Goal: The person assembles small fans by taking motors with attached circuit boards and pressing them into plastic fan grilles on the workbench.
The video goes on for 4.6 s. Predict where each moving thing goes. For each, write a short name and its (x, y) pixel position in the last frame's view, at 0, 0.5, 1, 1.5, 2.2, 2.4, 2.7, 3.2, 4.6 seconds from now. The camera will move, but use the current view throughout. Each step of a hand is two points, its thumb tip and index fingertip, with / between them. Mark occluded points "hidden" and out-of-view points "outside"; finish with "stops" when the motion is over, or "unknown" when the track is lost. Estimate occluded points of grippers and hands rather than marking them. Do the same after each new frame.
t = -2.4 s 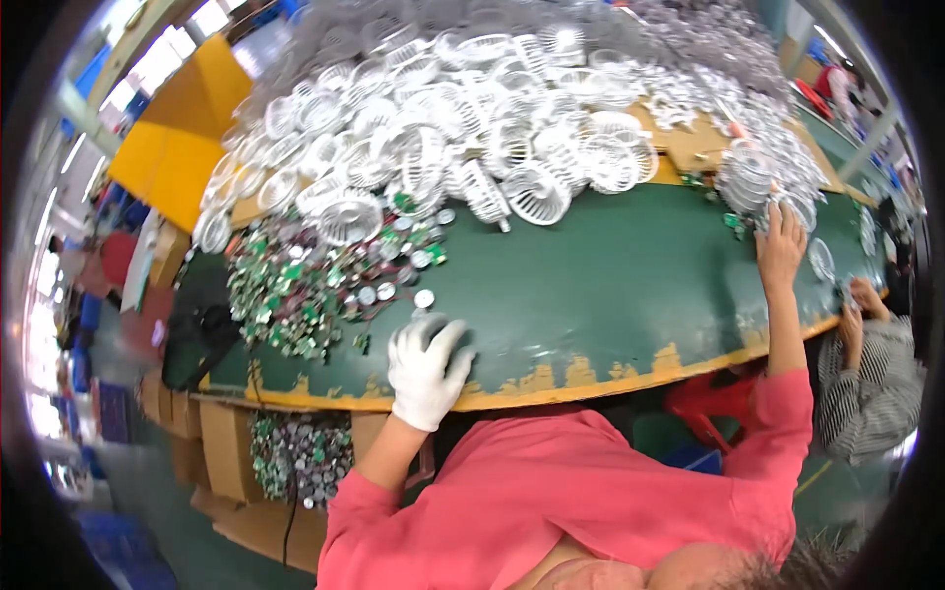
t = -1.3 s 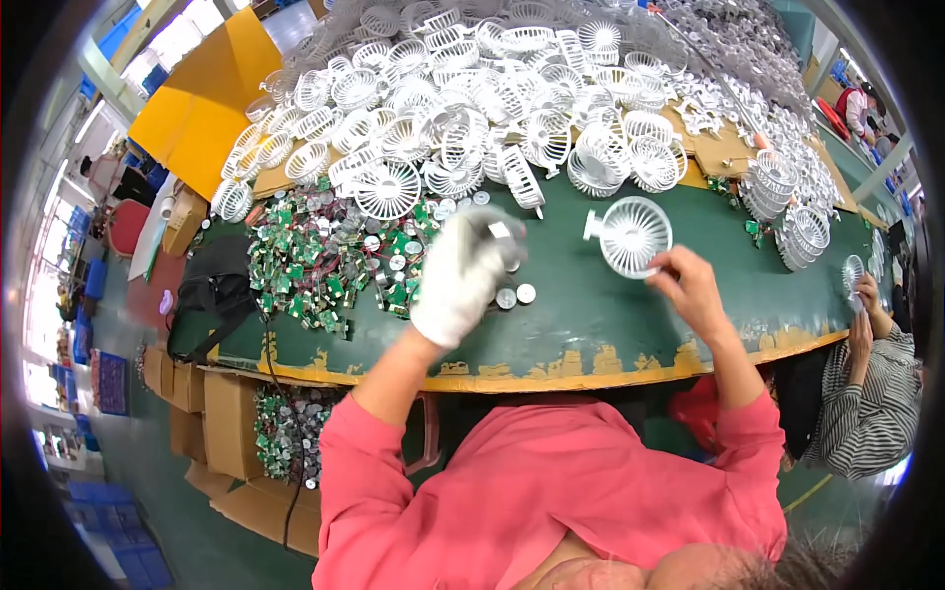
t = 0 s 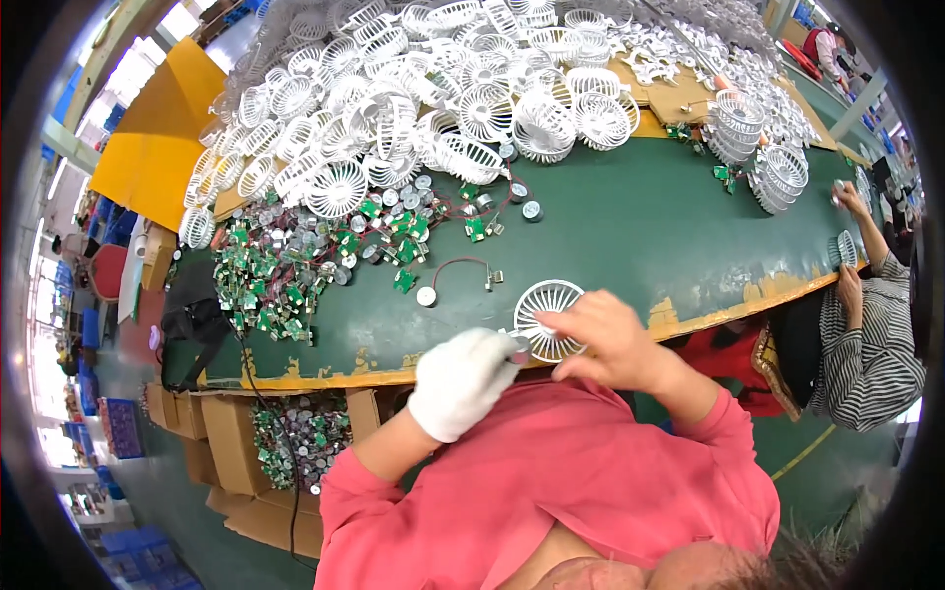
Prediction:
white fan grille: (543, 125) (543, 125) (543, 125) (543, 125) (607, 95) (593, 140) (542, 330) stops
motor with wired circuit board: (517, 351) (547, 326) (548, 328) (550, 330) (550, 330) (550, 330) hidden hidden hidden
motor with wired circuit board: (427, 296) (427, 296) (427, 296) (428, 297) (389, 278) (333, 288) (348, 313) (500, 346) hidden
left hand: (512, 360)/(511, 345) (533, 365)/(530, 331) (523, 363)/(525, 337) (433, 320)/(425, 292) (403, 287)/(385, 260) (344, 302)/(321, 267) (338, 331)/(330, 269) (509, 396)/(507, 288) (514, 359)/(518, 335)
right hand: (551, 376)/(542, 323) (562, 331)/(558, 314) (557, 341)/(561, 330) (568, 262)/(559, 223) (643, 98)/(625, 93) (633, 174)/(614, 150) (592, 340)/(584, 335) (534, 365)/(497, 356) (557, 346)/(548, 322)

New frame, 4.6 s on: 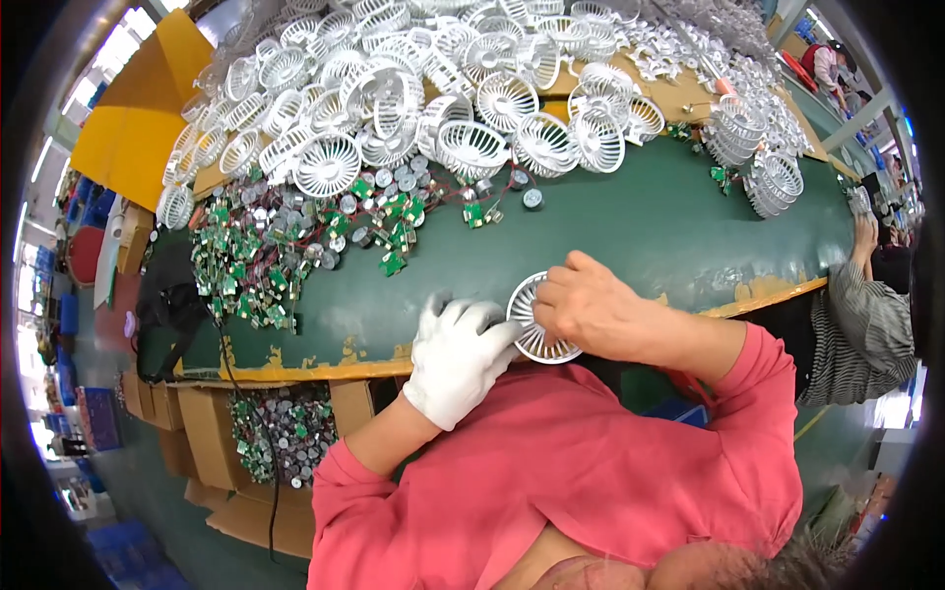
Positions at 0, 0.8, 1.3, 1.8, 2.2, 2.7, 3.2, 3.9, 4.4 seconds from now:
white fan grille: (546, 317) (559, 332) (559, 332) (559, 332) hidden hidden hidden (671, 245) (749, 196)
white fan grille: (545, 145) (575, 120) (583, 283) (558, 319) (555, 316) (551, 317) (545, 317) (679, 233) (753, 187)
motor with wired circuit board: hidden hidden (412, 85) (364, 243) (505, 336) (548, 321) (544, 324) hidden hidden
left hand: (510, 352)/(515, 328) (524, 218)/(541, 197) (436, 110)/(427, 76) (347, 249)/(374, 213) (506, 348)/(489, 285) (517, 361)/(521, 326) (516, 361)/(516, 336) (523, 304)/(525, 275) (515, 272)/(514, 247)
right hand: (553, 339)/(544, 314) (593, 135)/(587, 154) (603, 273)/(602, 265) (559, 280)/(542, 279) (540, 348)/(517, 314) (565, 326)/(554, 307) (553, 340)/(544, 310) (686, 244)/(687, 232) (590, 178)/(592, 163)

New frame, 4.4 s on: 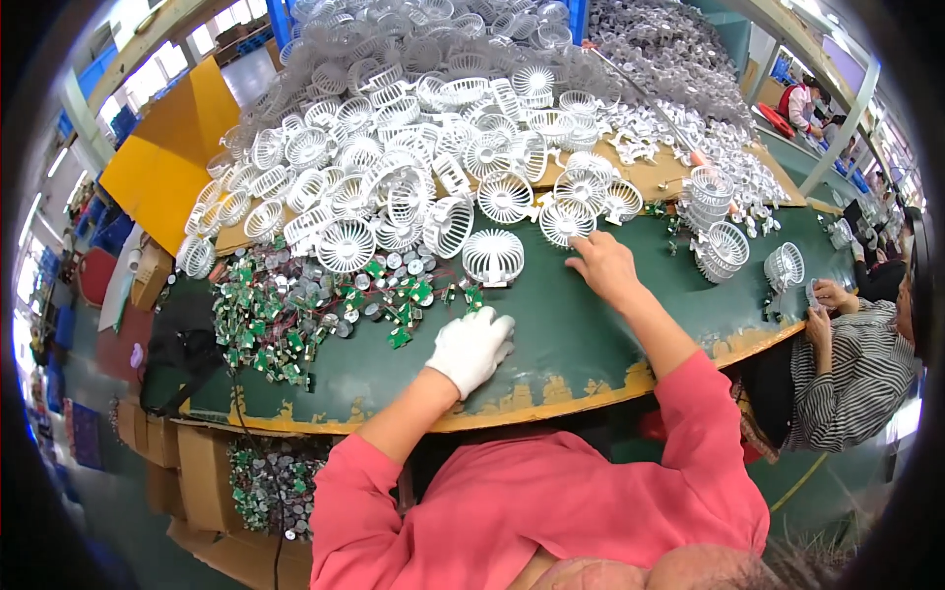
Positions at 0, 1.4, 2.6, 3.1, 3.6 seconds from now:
white fan grille: (567, 220) (524, 373) stops
white fan grille: (492, 257) (492, 257) (491, 257) (513, 211) (584, 284)
left hand: (506, 344)/(506, 323) (507, 413)/(500, 369) (438, 365)/(433, 346) (510, 313)/(500, 294) (488, 267)/(496, 252)
right hand: (574, 259)/(575, 245) (531, 385)/(532, 376) (528, 264)/(500, 236) (523, 193)/(516, 186) (601, 261)/(603, 258)

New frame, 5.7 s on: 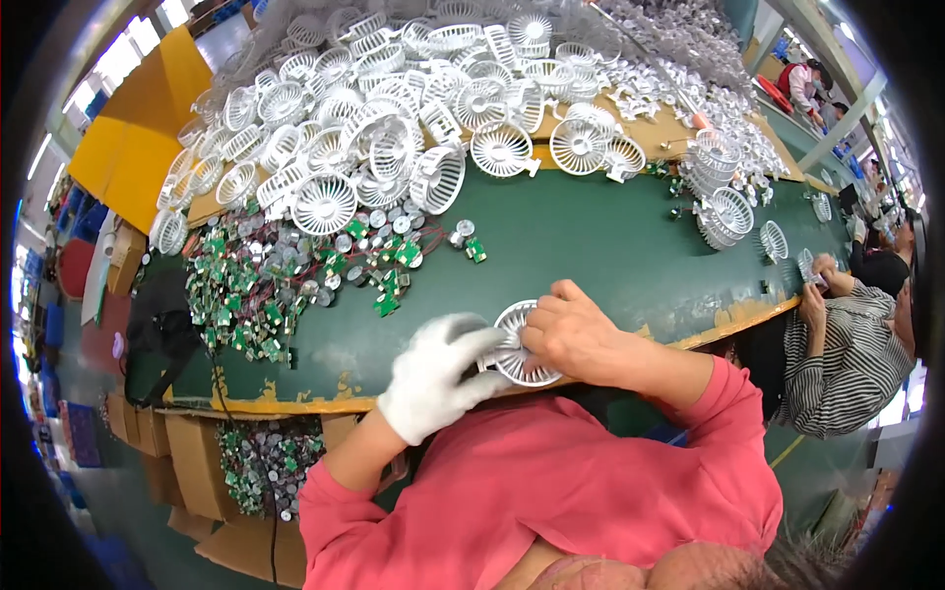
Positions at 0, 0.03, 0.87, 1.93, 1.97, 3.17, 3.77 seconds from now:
white fan grille: (579, 146) (579, 146) (598, 227) (536, 341) (536, 341) (537, 343) (539, 335)
motor with wired circuit board: hidden hidden hidden (315, 201) (290, 207) (385, 229) (531, 372)
left hand: (497, 372)/(496, 336) (493, 367)/(492, 327) (451, 250)/(459, 229) (320, 217)/(305, 198) (313, 219)/(294, 198) (399, 244)/(365, 212) (509, 387)/(525, 366)
right hand: (531, 360)/(535, 338) (532, 358)/(533, 334) (593, 251)/(606, 245) (542, 390)/(539, 375) (543, 389)/(540, 375) (527, 407)/(528, 376) (522, 391)/(520, 349)

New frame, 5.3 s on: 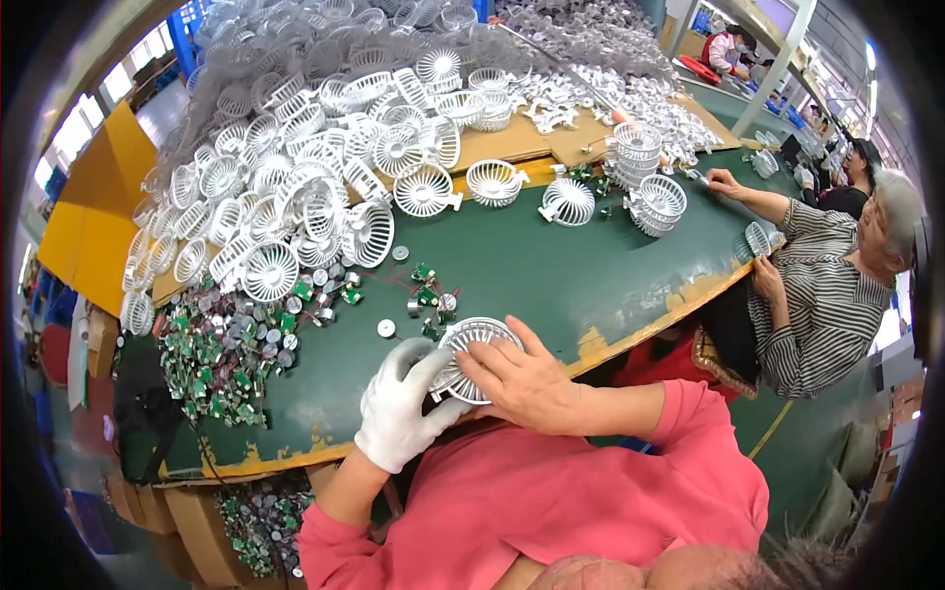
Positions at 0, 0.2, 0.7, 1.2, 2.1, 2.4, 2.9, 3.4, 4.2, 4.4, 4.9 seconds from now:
white fan grille: (480, 360) (547, 317) (672, 215) (685, 202) stops
white fan grille: (569, 202) (569, 202) (569, 202) (569, 202) (544, 252) (575, 238) (514, 337) (490, 268) (506, 317) stops
small white plastic bracket: hidden hidden hidden hidden hidden hidden (534, 357) (474, 305) (476, 387) (460, 375) (500, 151)
motor with wired circuit board: (387, 327) (386, 327) (386, 328) (385, 330) (266, 295) (445, 380) (393, 367) (410, 357) (412, 358) (396, 351) (399, 355)
left hand: (457, 402)/(446, 358) (426, 371)/(411, 335) (398, 347)/(380, 317) (402, 341)/(384, 321) (265, 309)/(240, 269) (445, 395)/(445, 345) (396, 376)/(391, 351) (414, 360)/(416, 341) (414, 362)/(416, 343) (395, 352)/(398, 338) (397, 354)/(399, 340)
right hand: (483, 410)/(464, 360) (553, 361)/(543, 319) (672, 246)/(669, 210) (596, 257)/(588, 224) (537, 289)/(546, 238) (575, 252)/(582, 220) (502, 311)/(503, 299) (504, 246)/(500, 233) (494, 299)/(487, 281) (485, 408)/(466, 390) (501, 239)/(503, 208)

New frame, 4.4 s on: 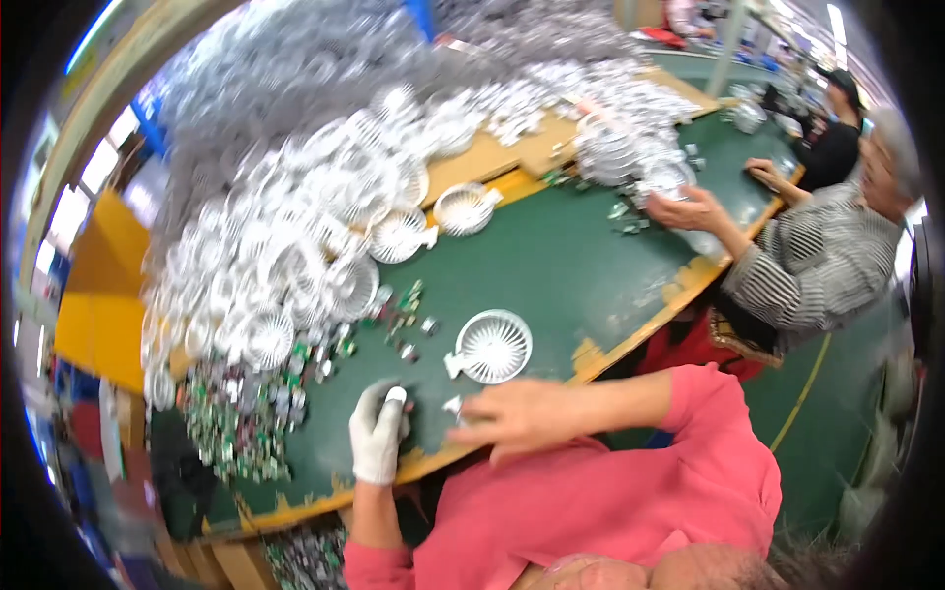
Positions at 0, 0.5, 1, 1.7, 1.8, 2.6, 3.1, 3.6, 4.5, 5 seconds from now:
white fan grille: (493, 347) (493, 347) (475, 367) (452, 404) (455, 403) (450, 409) (460, 400) (462, 399) hidden hidden
white fan grille: (464, 208) (464, 208) (464, 208) (464, 208) (464, 208) (464, 208) (464, 208) (464, 208) (451, 405) (452, 401)
small white plastic bracket: (459, 410) (454, 184) hidden hidden hidden hidden hidden hidden hidden hidden
motor with wired circuit board: (396, 397) (400, 398) (400, 403) (419, 436) (423, 434) (447, 416) (460, 404) (463, 402) hidden hidden
motor with wired circuit board: (409, 353) (409, 353) (409, 353) (409, 353) (409, 353) (409, 353) (409, 353) (393, 377) (359, 430) (398, 415)
left hand: (395, 398)/(396, 383) (398, 399)/(399, 384) (400, 405)/(400, 388) (453, 442)/(415, 395) (459, 441)/(425, 393) (437, 442)/(431, 422) (432, 429)/(427, 409) (411, 361)/(406, 350) (372, 428)/(351, 421) (415, 414)/(389, 404)
right hand: (487, 439)/(465, 426) (471, 273)/(465, 243) (487, 416)/(466, 378) (453, 436)/(446, 419) (461, 402)/(463, 399) (460, 412)/(462, 411) (473, 417)/(468, 402) (477, 245)/(473, 225) (463, 372)/(439, 368) (391, 414)/(363, 402)

